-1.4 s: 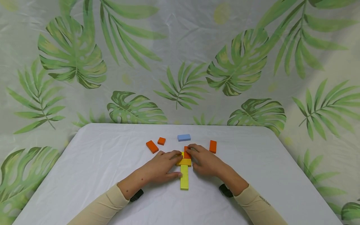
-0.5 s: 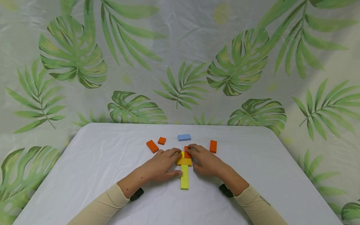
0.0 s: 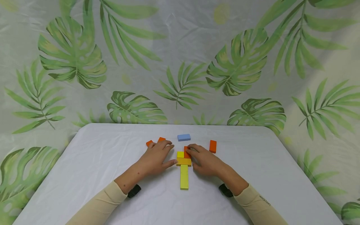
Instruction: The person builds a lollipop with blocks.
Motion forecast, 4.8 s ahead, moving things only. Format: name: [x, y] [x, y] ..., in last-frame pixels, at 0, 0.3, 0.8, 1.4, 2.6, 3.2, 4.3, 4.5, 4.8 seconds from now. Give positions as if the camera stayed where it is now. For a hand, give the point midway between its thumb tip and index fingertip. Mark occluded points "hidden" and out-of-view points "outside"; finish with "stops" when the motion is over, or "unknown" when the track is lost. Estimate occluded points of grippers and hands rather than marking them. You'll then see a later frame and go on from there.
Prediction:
small orange square block: [162, 141] [162, 141] [162, 141] [163, 141] [169, 145] [175, 147] [180, 148] stops
left hand: [178, 153] [173, 149] [170, 147] [169, 148] [176, 151] [180, 153] [184, 155] [184, 155] unknown

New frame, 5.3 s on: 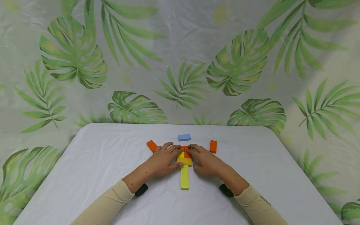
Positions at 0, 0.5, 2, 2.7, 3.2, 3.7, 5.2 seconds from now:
orange rectangular block: [213, 146] [213, 146] [213, 147] [212, 147] [210, 147] [208, 148] [199, 152]
right hand: [192, 156] [192, 155] [214, 152] [213, 152] [212, 152] [209, 153] [202, 157]

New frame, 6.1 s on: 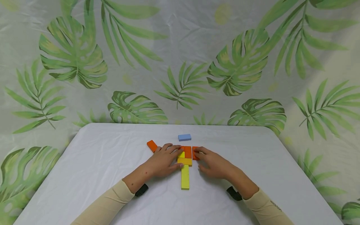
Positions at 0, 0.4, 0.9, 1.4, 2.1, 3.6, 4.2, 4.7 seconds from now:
orange rectangular block: [153, 146] [153, 146] [153, 146] [153, 146] hidden [159, 148] [167, 151] [170, 152]
left hand: [185, 156] [186, 156] [185, 156] [184, 155] [173, 149] [167, 156] [173, 159] [175, 160]

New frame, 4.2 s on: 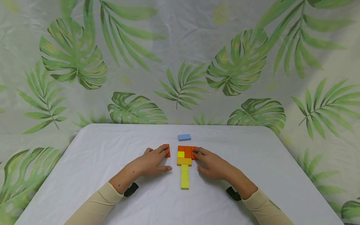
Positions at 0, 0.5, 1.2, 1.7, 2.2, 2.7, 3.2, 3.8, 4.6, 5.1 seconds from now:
orange rectangular block: [167, 151] [169, 152] [174, 152] stops

